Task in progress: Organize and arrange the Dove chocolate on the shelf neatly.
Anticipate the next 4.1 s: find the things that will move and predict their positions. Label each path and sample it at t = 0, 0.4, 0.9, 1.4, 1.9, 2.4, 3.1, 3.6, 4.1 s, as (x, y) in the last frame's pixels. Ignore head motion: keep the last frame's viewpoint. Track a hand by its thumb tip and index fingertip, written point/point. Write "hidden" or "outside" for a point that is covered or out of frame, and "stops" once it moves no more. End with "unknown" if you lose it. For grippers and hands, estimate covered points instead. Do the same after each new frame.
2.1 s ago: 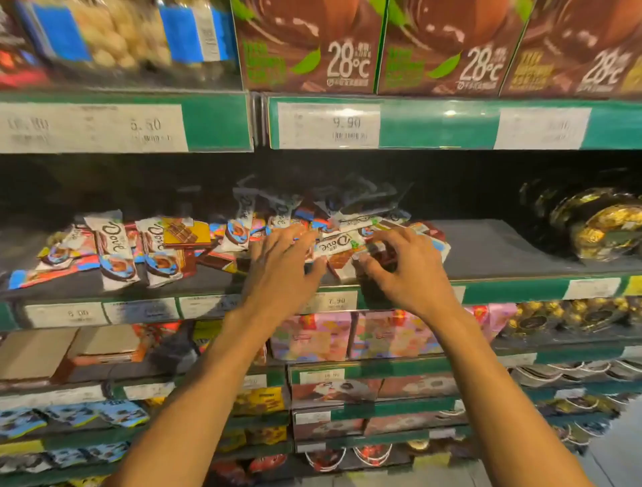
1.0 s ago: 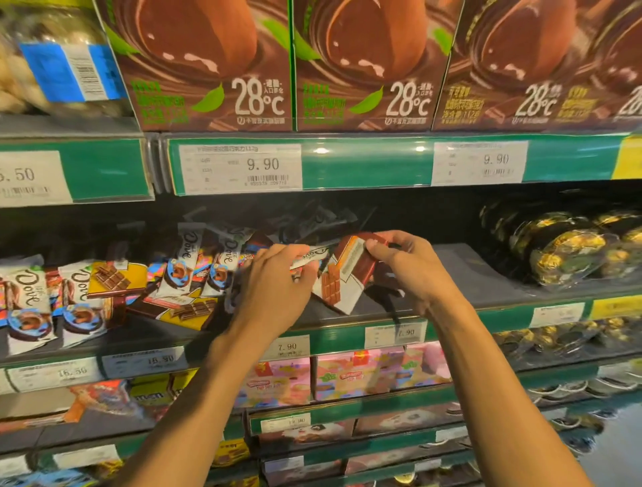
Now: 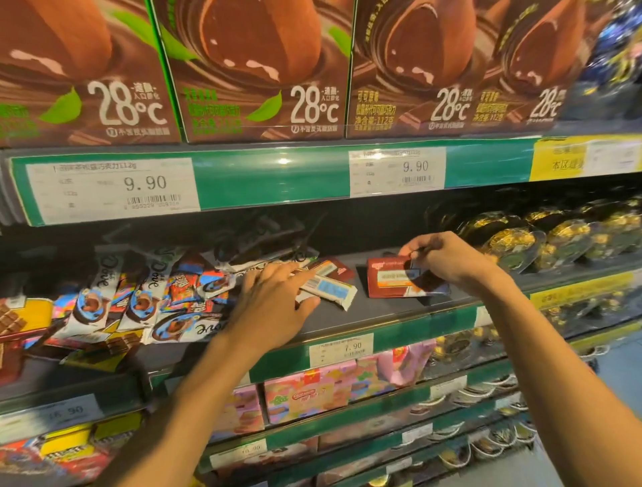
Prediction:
red and white chocolate box: (403, 277) (391, 284) (387, 284) (395, 282) (401, 273) (394, 259) (387, 256) (392, 260) (405, 263)
red and white chocolate box: (328, 272) (328, 272) (328, 272) (346, 268) (361, 281) (384, 292) (392, 283) (396, 292) (405, 293)
white Dove chocolate bar: (327, 289) (303, 312) (296, 321) (270, 294) stops
left hand: (318, 291)/(314, 263) (291, 308)/(305, 282) (291, 287)/(293, 283) (342, 283)/(332, 269) (360, 296)/(358, 281) (383, 293)/(392, 285) (383, 278)/(383, 258) (397, 291)/(391, 268) (409, 298)/(394, 272)
right hand: (417, 256)/(403, 259) (397, 272)/(388, 269) (385, 295)/(382, 266) (416, 291)/(412, 279) (413, 287)/(408, 268) (391, 272)/(393, 252) (423, 287)/(403, 267) (412, 280)/(407, 257) (416, 284)/(409, 262)

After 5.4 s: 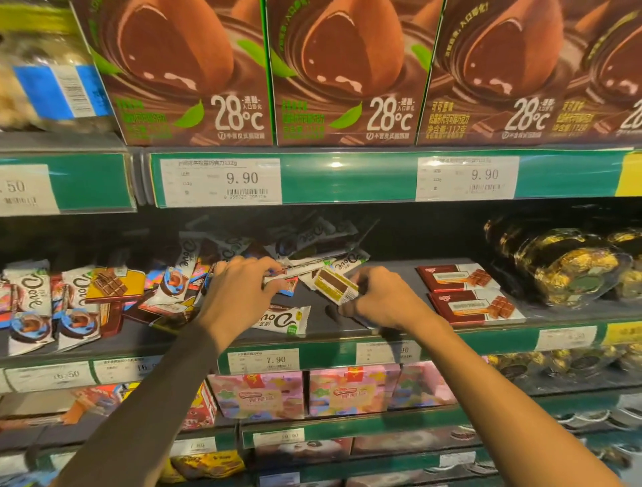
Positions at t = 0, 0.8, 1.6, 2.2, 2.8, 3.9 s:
white Dove chocolate bar: (333, 285) (357, 293) (379, 283) (376, 276) (372, 266) (371, 273)
white Dove chocolate bar: (298, 269) (298, 291) (368, 307) (371, 308) (372, 288) (367, 295)
left hand: (285, 276)/(283, 264) (268, 301)/(272, 283) (352, 312)/(363, 296) (368, 298)/(359, 286) (327, 285)/(343, 268) (306, 271)/(305, 255)
right hand: (338, 308)/(345, 297) (374, 295)/(367, 288) (385, 309)/(382, 289) (384, 287)/(388, 294) (359, 309)/(379, 275) (383, 309)/(370, 268)

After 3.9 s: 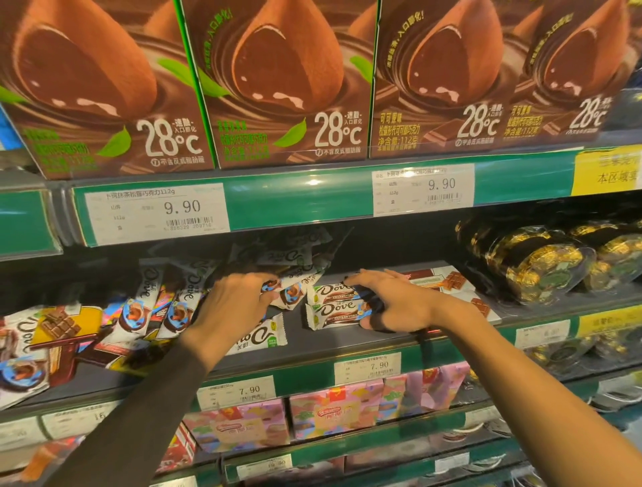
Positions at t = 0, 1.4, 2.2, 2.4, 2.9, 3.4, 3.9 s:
white Dove chocolate bar: (338, 292) (321, 316) stops
white Dove chocolate bar: (253, 336) (257, 335) (320, 306) (344, 306) (347, 330) (350, 332) (340, 336)
white Dove chocolate bar: hidden (341, 284) (344, 276) (343, 281) (340, 298) stops
white Dove chocolate bar: (185, 299) (185, 299) (185, 299) (185, 299) (188, 297) (191, 295) (200, 292)
left hand: (277, 289)/(276, 272) (262, 333)/(256, 302) (318, 307)/(327, 294) (342, 306)/(339, 285) (229, 299)/(206, 288) (216, 306)/(190, 295) (219, 311)/(189, 297)
right hand: (360, 323)/(344, 280) (346, 269)/(351, 268) (340, 258)/(336, 260) (336, 284)/(334, 277) (368, 315)/(368, 316) (370, 324)/(367, 313) (325, 345)/(332, 334)

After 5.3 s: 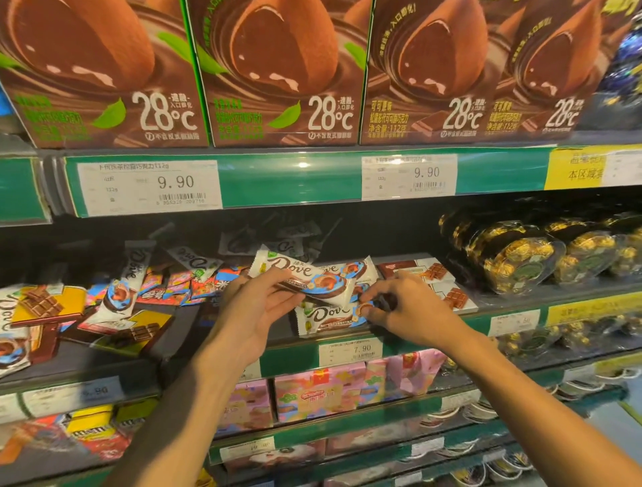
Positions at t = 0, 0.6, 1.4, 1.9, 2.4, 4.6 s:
white Dove chocolate bar: (303, 277) (332, 275) (324, 291) stops
white Dove chocolate bar: (261, 244) (261, 244) (270, 255) (264, 247) (306, 254) hidden
left hand: (291, 271)/(289, 272) (290, 279)/(283, 271) (254, 258)/(247, 247) (245, 257)/(236, 267) (308, 259)/(302, 259) (256, 256)/(254, 257)
right hand: (361, 312)/(359, 296) (357, 269)/(352, 267) (336, 290)/(337, 276) (329, 266)/(328, 255) (317, 251)/(312, 249) (314, 242)/(314, 241)

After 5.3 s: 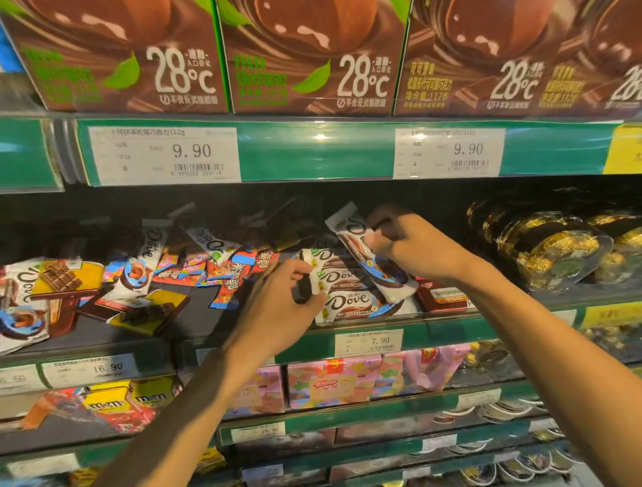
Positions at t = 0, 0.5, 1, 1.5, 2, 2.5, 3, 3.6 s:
white Dove chocolate bar: (369, 253) (343, 277) (347, 270) (341, 261) (337, 261) (329, 262) (361, 260) hidden
white Dove chocolate bar: (294, 263) (294, 263) (294, 263) (295, 263) (296, 263) (282, 283) (259, 277) (352, 272)
left hand: (325, 290)/(312, 265) (336, 298)/(312, 249) (340, 291)/(321, 247) (324, 274)/(306, 252) (309, 277)/(287, 270) (278, 305)/(261, 305) (257, 295)/(251, 287) (316, 293)/(309, 285)
right hand: (366, 236)/(362, 231) (348, 267)/(347, 258) (362, 281)/(351, 252) (352, 274)/(348, 242) (349, 272)/(347, 240) (329, 270)/(330, 244) (297, 281)/(302, 274) (363, 262)/(352, 249)

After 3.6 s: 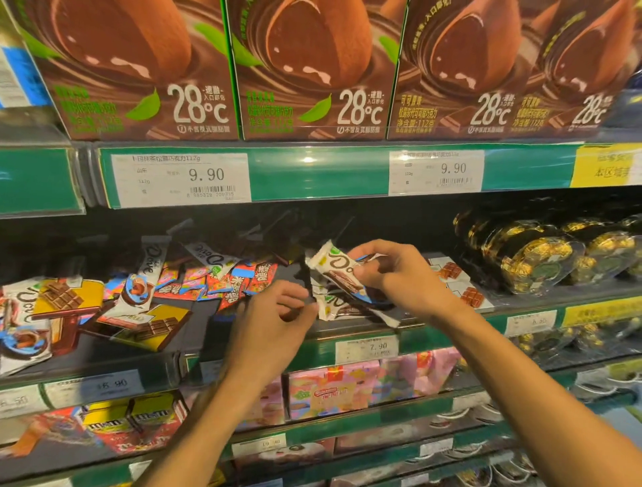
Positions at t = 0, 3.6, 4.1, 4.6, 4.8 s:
white Dove chocolate bar: (349, 281) (355, 298) stops
white Dove chocolate bar: hidden (365, 228) (352, 268) (351, 288) (350, 288)
white Dove chocolate bar: hidden (259, 266) (264, 282) (258, 281) (279, 279)
left hand: (317, 303)/(310, 295) (230, 273)/(230, 258) (234, 289)/(237, 279) (231, 284)/(233, 279) (248, 288)/(250, 275)
right hand: (360, 271)/(349, 260) (386, 227)/(382, 219) (387, 290)/(378, 274) (378, 298)/(368, 278) (375, 291)/(370, 268)

